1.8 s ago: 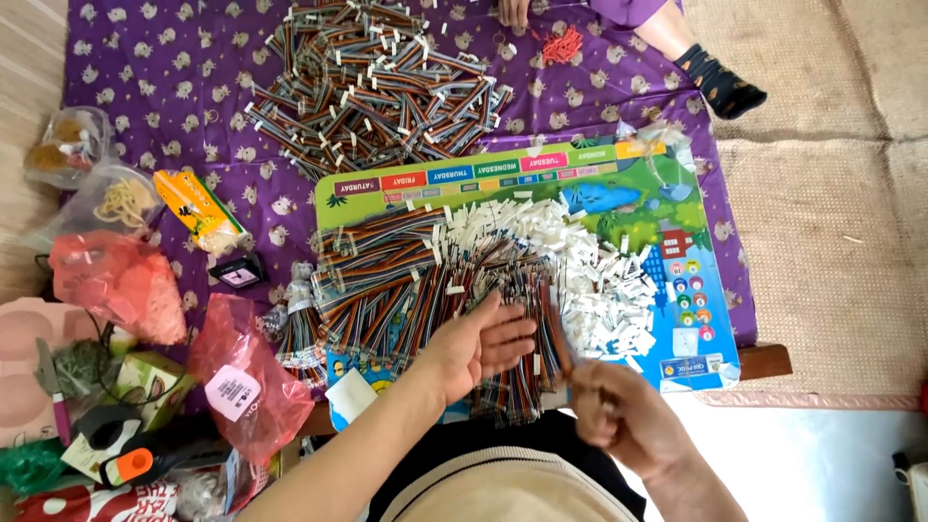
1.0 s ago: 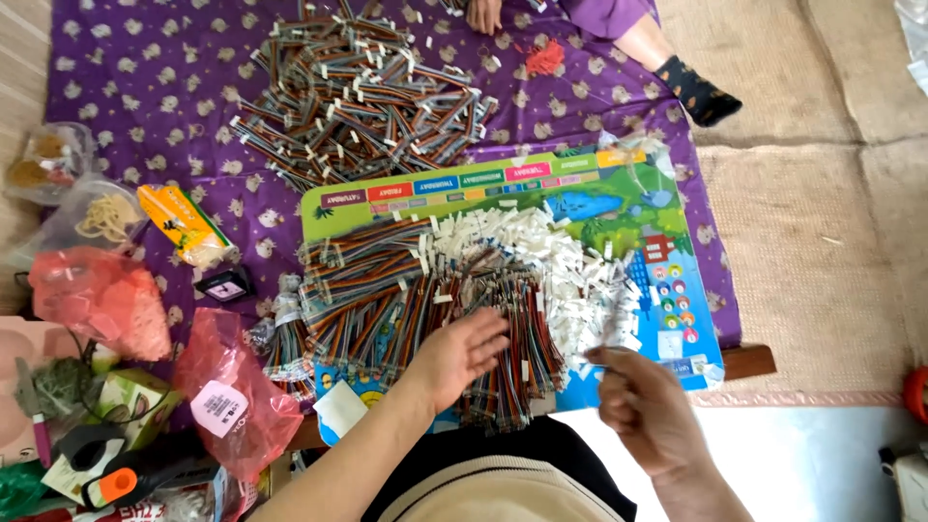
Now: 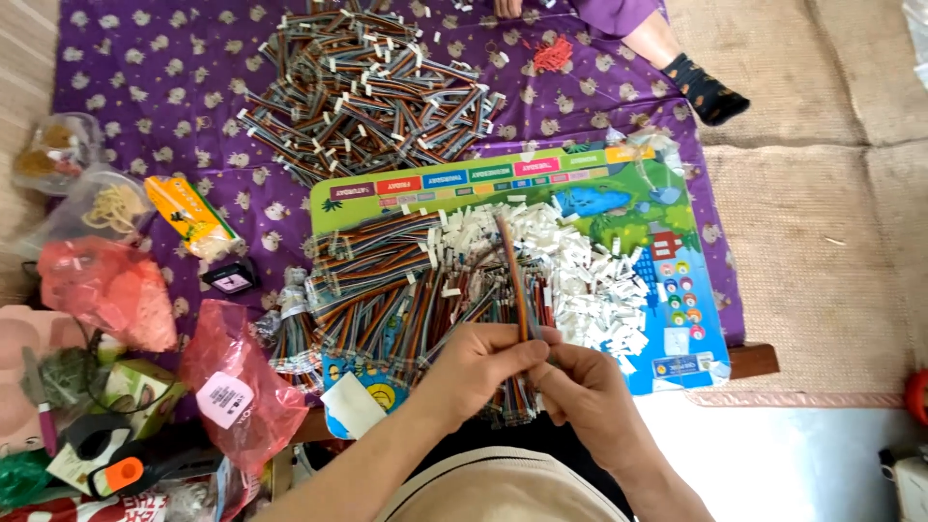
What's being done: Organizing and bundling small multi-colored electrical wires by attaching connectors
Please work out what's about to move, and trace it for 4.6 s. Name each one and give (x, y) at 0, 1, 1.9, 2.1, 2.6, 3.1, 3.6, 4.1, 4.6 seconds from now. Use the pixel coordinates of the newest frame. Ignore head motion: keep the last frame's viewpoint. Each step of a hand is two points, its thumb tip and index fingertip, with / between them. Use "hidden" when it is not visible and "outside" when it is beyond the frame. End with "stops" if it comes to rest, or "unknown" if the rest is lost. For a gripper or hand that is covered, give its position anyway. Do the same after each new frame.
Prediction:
multi-colored ribbon cable: (518, 297) (493, 379) (490, 389) (487, 389) (482, 384) (479, 201) (480, 296) (480, 369) (462, 376)
left hand: (546, 350)/(560, 339) (547, 327)/(542, 346) (539, 340)/(536, 352) (533, 336)/(537, 345) (530, 328)/(541, 340) (502, 146)/(519, 152) (549, 400)/(550, 412) (530, 337)/(534, 350) (526, 344)/(529, 355)
right hand: (530, 361)/(552, 396) (527, 304)/(518, 303) (532, 309)/(526, 319) (535, 303)/(520, 316) (525, 297)/(523, 311) (561, 305)/(546, 288) (539, 406)/(560, 387) (562, 315)/(528, 307) (538, 353)/(540, 334)

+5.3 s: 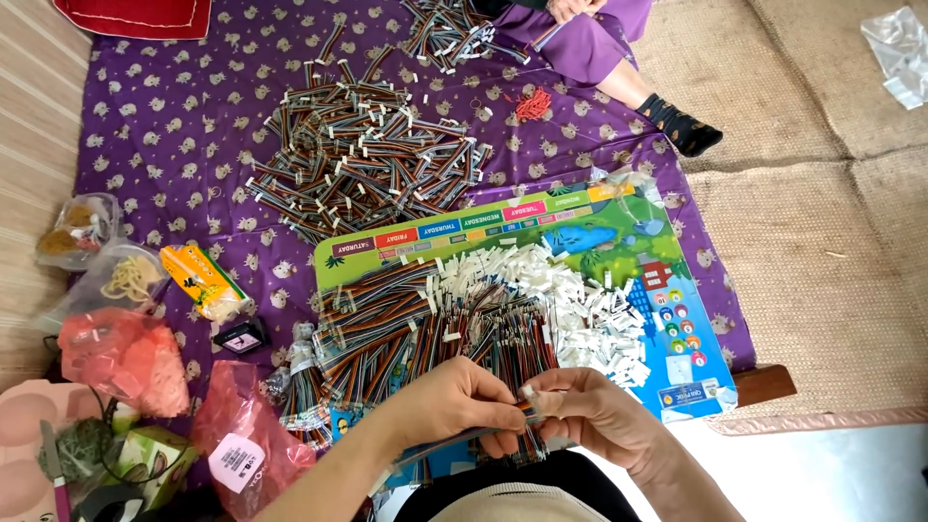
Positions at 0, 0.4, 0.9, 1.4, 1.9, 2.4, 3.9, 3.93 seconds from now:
multi-colored ribbon cable: (457, 438) (459, 427) (459, 428) (453, 425) (455, 420) stops
left hand: (526, 423)/(520, 434) (522, 419)/(518, 433) (524, 420)/(514, 431) (521, 412)/(514, 423) (522, 415)/(514, 425) (520, 420)/(512, 435) (529, 403)/(491, 419) (528, 406)/(494, 421)
right hand: (537, 403)/(525, 390) (547, 407)/(534, 394) (546, 406)/(531, 394) (540, 405)/(531, 390) (542, 403)/(535, 393) (523, 411)/(525, 412) (540, 400)/(540, 397) (539, 399)/(540, 397)

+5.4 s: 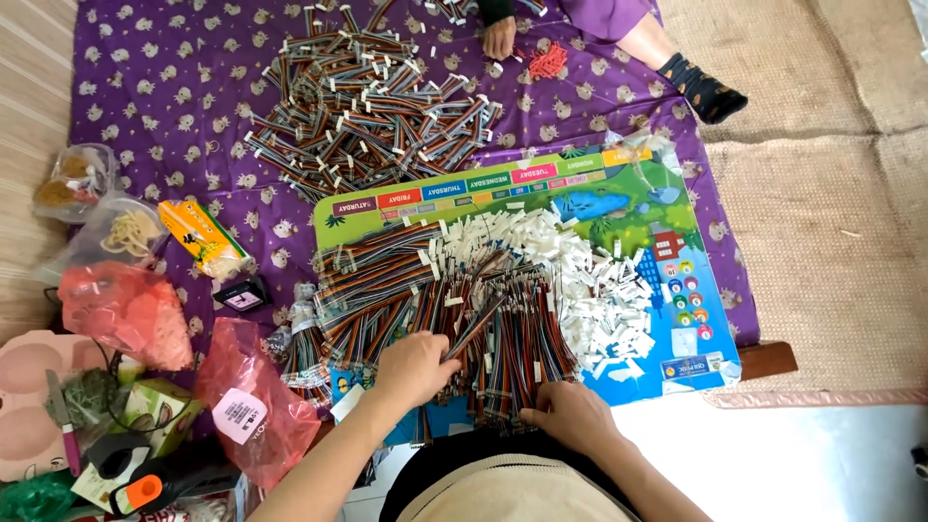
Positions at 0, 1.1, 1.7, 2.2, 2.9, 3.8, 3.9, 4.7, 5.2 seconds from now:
multi-colored ribbon cable: hidden (519, 307) (509, 290) (495, 298) (503, 339) (501, 398) (501, 398) (497, 393) (493, 400)
left hand: (462, 365)/(438, 369) (525, 322)/(519, 340) (540, 332)/(553, 327) (515, 304)/(526, 301) (506, 283)/(523, 295) (534, 352)/(543, 353) (538, 356)/(544, 361) (533, 345)/(542, 346) (535, 344)/(550, 345)
right hand: (520, 413)/(543, 419) (547, 349)/(560, 378) (534, 355)/(556, 386) (527, 360)/(556, 383) (524, 389)/(503, 367) (527, 319)/(519, 341) (533, 319)/(523, 330) (548, 313)/(523, 331) (523, 321)/(508, 329)

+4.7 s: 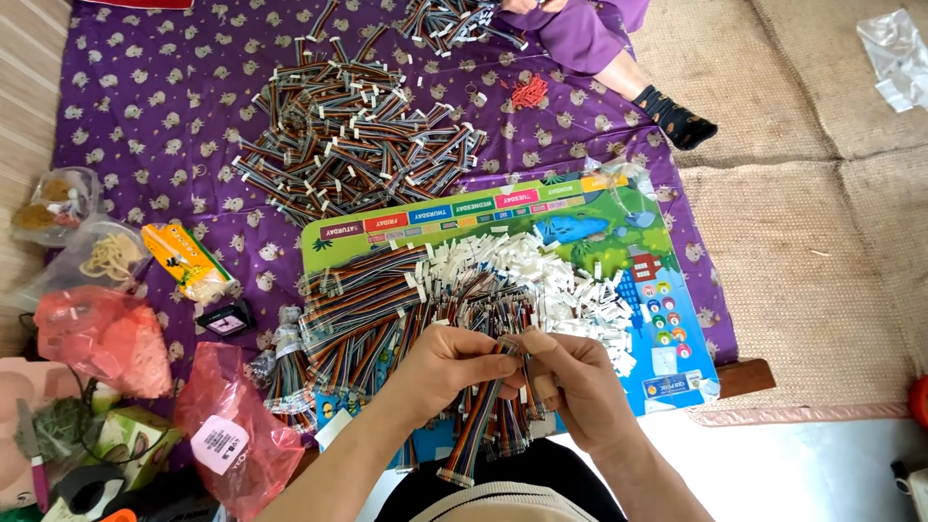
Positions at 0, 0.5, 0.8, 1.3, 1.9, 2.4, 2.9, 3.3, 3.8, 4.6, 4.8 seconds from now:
multi-colored ribbon cable: (480, 415) (476, 422) (485, 390) (471, 399) (455, 404) (465, 394) (475, 384) (462, 391) (458, 402) (451, 396) (449, 391)
small white connector: hidden hidden hidden hidden hidden (561, 321) (532, 346) (521, 355) (523, 372) stops
left hand: (515, 366)/(524, 368) (517, 366)/(532, 366) (519, 350)/(529, 368) (516, 353)/(525, 363) (505, 357)/(515, 359) (485, 247)/(491, 252) (534, 357)/(537, 371) (525, 376)/(530, 383) (523, 395)/(524, 403) (516, 388)/(514, 398) (514, 385)/(514, 395)
right hand: (529, 335)/(505, 353) (505, 343)/(491, 351) (517, 324)/(528, 366) (525, 329)/(503, 342) (523, 341)/(500, 344) (561, 335)/(554, 310) (545, 350)/(524, 346) (535, 370)/(522, 348) (532, 383)/(521, 366) (538, 381)/(525, 364) (539, 380)/(524, 363)

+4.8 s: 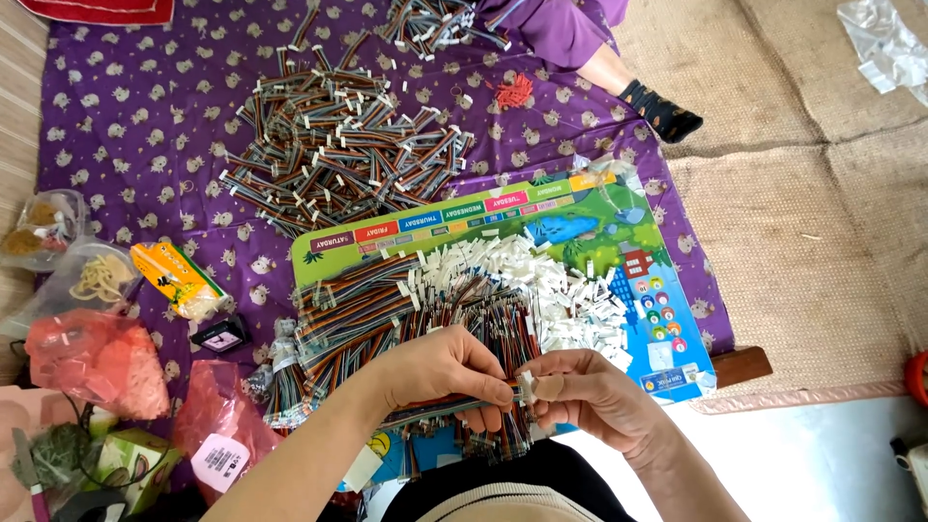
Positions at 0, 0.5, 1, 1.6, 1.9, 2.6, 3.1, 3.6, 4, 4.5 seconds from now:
multi-colored ribbon cable: (447, 406) (447, 408) (448, 413) (452, 407) (445, 405) (447, 408) (357, 305) hidden hidden hidden
multi-colored ribbon cable: hidden hidden hidden hidden hidden hidden hidden (490, 373) (529, 369) (534, 369)
left hand: (511, 399)/(512, 408) (516, 400)/(508, 414) (517, 401)/(510, 413) (523, 391)/(515, 404) (517, 400)/(507, 411) (507, 400)/(504, 411) (397, 331)/(401, 338) (500, 403)/(484, 420) (480, 361)/(498, 359) (514, 386)/(522, 399)
right hand: (537, 389)/(522, 373) (531, 388)/(521, 378) (536, 388)/(528, 374) (533, 380)/(531, 373) (518, 390)/(523, 396) (515, 387)/(520, 389) (531, 378)/(524, 387) (504, 408)/(509, 436) (548, 417)/(566, 447) (520, 400)/(522, 417)

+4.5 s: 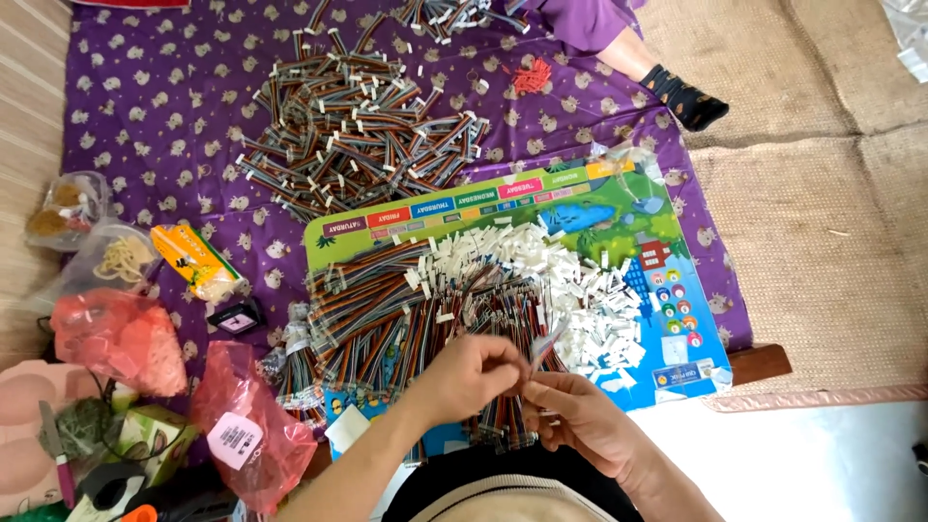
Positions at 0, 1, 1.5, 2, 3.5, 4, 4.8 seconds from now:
multi-colored ribbon cable: (539, 355) (518, 309) (498, 318) (487, 334) (474, 406) (463, 432) (443, 418)
left hand: (519, 372)/(527, 385) (510, 350)/(523, 350) (524, 357)/(535, 352) (472, 289)/(490, 285) (521, 358)/(525, 367) (520, 411)/(527, 419) (511, 413)/(505, 429)
right hand: (525, 385)/(526, 403) (510, 364)/(522, 387) (510, 384)/(545, 411) (515, 397)/(531, 422) (549, 330)/(523, 325) (528, 398)/(512, 375) (537, 400)/(523, 385)

